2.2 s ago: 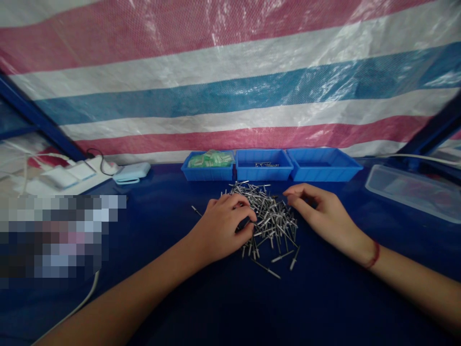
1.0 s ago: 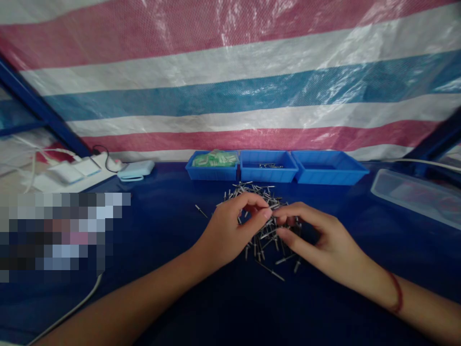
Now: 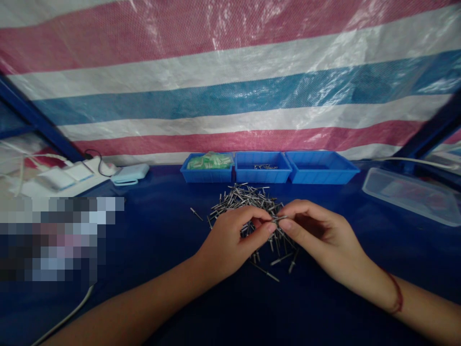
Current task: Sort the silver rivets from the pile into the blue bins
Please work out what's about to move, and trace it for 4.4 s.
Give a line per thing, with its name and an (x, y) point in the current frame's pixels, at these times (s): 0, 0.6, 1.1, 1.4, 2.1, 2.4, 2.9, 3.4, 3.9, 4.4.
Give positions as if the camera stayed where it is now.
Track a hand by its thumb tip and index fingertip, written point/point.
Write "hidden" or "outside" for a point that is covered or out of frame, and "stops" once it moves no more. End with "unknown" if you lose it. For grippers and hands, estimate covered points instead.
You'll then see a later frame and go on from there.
silver rivet: (277, 219) (271, 219) (280, 179) hidden hidden hidden hidden hidden hidden hidden
left hand: (274, 225)/(274, 225) (267, 223)/(269, 220) (265, 224)/(264, 201) (255, 219)/(261, 213) (249, 225)/(252, 227) (252, 228)/(257, 230) (256, 226)/(255, 230) (255, 215)/(254, 218) (263, 219)/(267, 208) (266, 222)/(270, 221)
right hand: (279, 223)/(277, 221) (279, 223)/(274, 221) (287, 184)/(279, 181) (279, 157)/(277, 156) (287, 196)/(282, 197) (286, 198)/(280, 198) (285, 199)/(280, 198) (283, 203)/(277, 203) (275, 228)/(265, 225) (275, 227)/(265, 228)

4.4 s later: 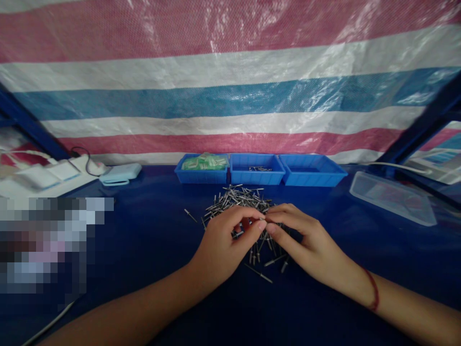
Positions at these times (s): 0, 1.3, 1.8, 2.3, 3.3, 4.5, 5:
silver rivet: (264, 220) (269, 157) hidden hidden hidden hidden hidden
left hand: (260, 223)/(265, 222) (245, 209)/(239, 184) (246, 211)/(251, 213) (263, 225)/(265, 225) (262, 214)/(266, 214) (268, 214)/(271, 214) (265, 214)/(270, 214)
right hand: (269, 228)/(260, 229) (273, 165)/(271, 164) (278, 194)/(273, 189) (278, 199)/(272, 195) (273, 214)/(266, 207) (271, 219)/(265, 225) (276, 219)/(273, 216)

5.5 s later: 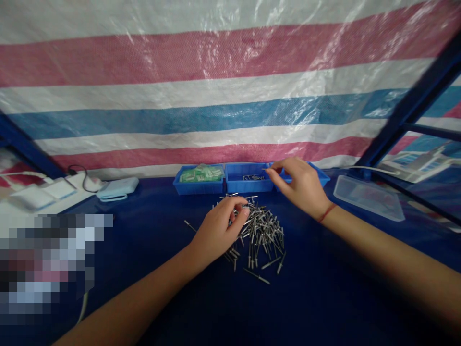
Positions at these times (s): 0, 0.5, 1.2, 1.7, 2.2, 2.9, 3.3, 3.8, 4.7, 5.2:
silver rivet: hidden hidden hidden hidden hidden (256, 214) (266, 221) (266, 226) (266, 170) hidden
left hand: (246, 212)/(248, 207) (257, 244)/(255, 241) (255, 238)/(252, 240) (259, 237)/(253, 237) (247, 229)/(244, 230) (250, 219)/(251, 223) (262, 228)/(263, 226) (265, 231)/(264, 232) (258, 228)/(258, 216) (232, 207)/(239, 207)
right hand: (267, 174)/(269, 175) (273, 206)/(272, 199) (269, 215)/(266, 209) (269, 217)/(265, 213) (269, 218)/(265, 215) (267, 222)/(263, 217) (269, 221)/(267, 224) (267, 230)/(263, 226) (268, 176)/(264, 176) (269, 204)/(264, 200)

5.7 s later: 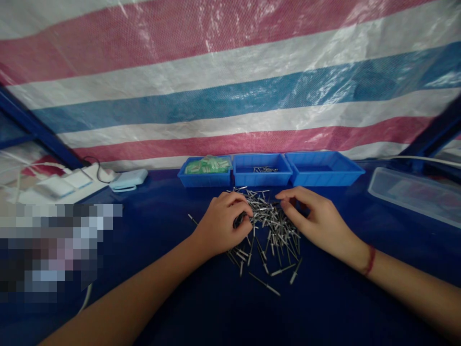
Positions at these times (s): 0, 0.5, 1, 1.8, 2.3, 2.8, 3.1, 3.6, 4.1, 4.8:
silver rivet: hidden hidden hidden (270, 220) (273, 217) (272, 205) hidden hidden hidden hidden
left hand: (246, 217)/(252, 217) (253, 218)/(262, 218) (257, 226)/(258, 226) (272, 228)/(271, 221) (266, 221)/(269, 220) (266, 218)/(262, 202) (258, 208)/(260, 192) (242, 212)/(247, 212) (248, 217)/(247, 219) (259, 214)/(263, 213)
right hand: (284, 203)/(276, 200) (283, 205)/(276, 203) (282, 206)/(275, 203) (275, 226)/(271, 224) (275, 222)/(270, 216) (279, 207)/(273, 207) (283, 168)/(284, 163) (278, 192)/(273, 194) (277, 195)/(271, 197) (268, 217)/(266, 217)

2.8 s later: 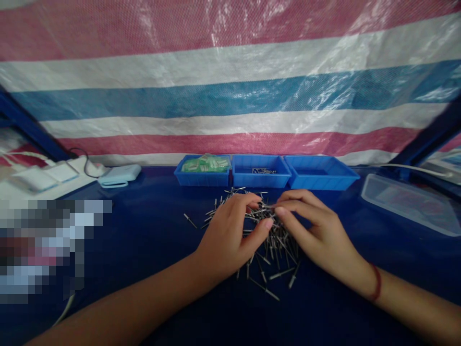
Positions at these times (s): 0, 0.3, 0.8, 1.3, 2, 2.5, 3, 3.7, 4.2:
silver rivet: hidden hidden hidden hidden (263, 215) (266, 214) (265, 214) (263, 202) hidden
left hand: (265, 220)/(262, 204) (257, 210)/(259, 193) (239, 213)/(245, 213) (245, 218)/(244, 221) (258, 216)/(263, 215) (259, 217)/(261, 213) (259, 217)/(261, 214) (263, 221)/(257, 204) (253, 220)/(258, 212)
right hand: (279, 210)/(272, 209) (282, 170)/(282, 166) (277, 194)/(271, 196) (276, 197)/(270, 199) (268, 219)/(266, 220) (269, 218)/(263, 215) (270, 219)/(264, 216) (273, 206)/(267, 205) (285, 179)/(284, 184)

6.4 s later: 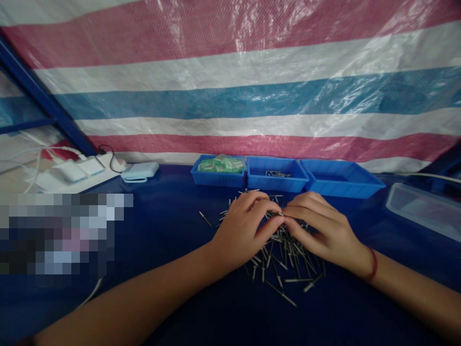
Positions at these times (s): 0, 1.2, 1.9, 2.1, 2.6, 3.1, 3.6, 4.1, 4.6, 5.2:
left hand: (283, 220)/(281, 213) (273, 214)/(279, 213) (255, 202)/(261, 196) (245, 199)/(252, 199) (238, 196)/(241, 197) (253, 210)/(257, 208) (266, 217)/(275, 212) (274, 220)/(270, 216) (270, 211)/(272, 215) (275, 245)/(277, 239)
right hand: (286, 221)/(281, 220) (287, 222)/(284, 216) (299, 186)/(299, 181) (297, 196)/(292, 191) (297, 195)/(292, 191) (296, 197)/(290, 194) (295, 198)/(288, 196) (295, 199)/(287, 196) (299, 199)/(290, 195) (283, 237)/(274, 237)

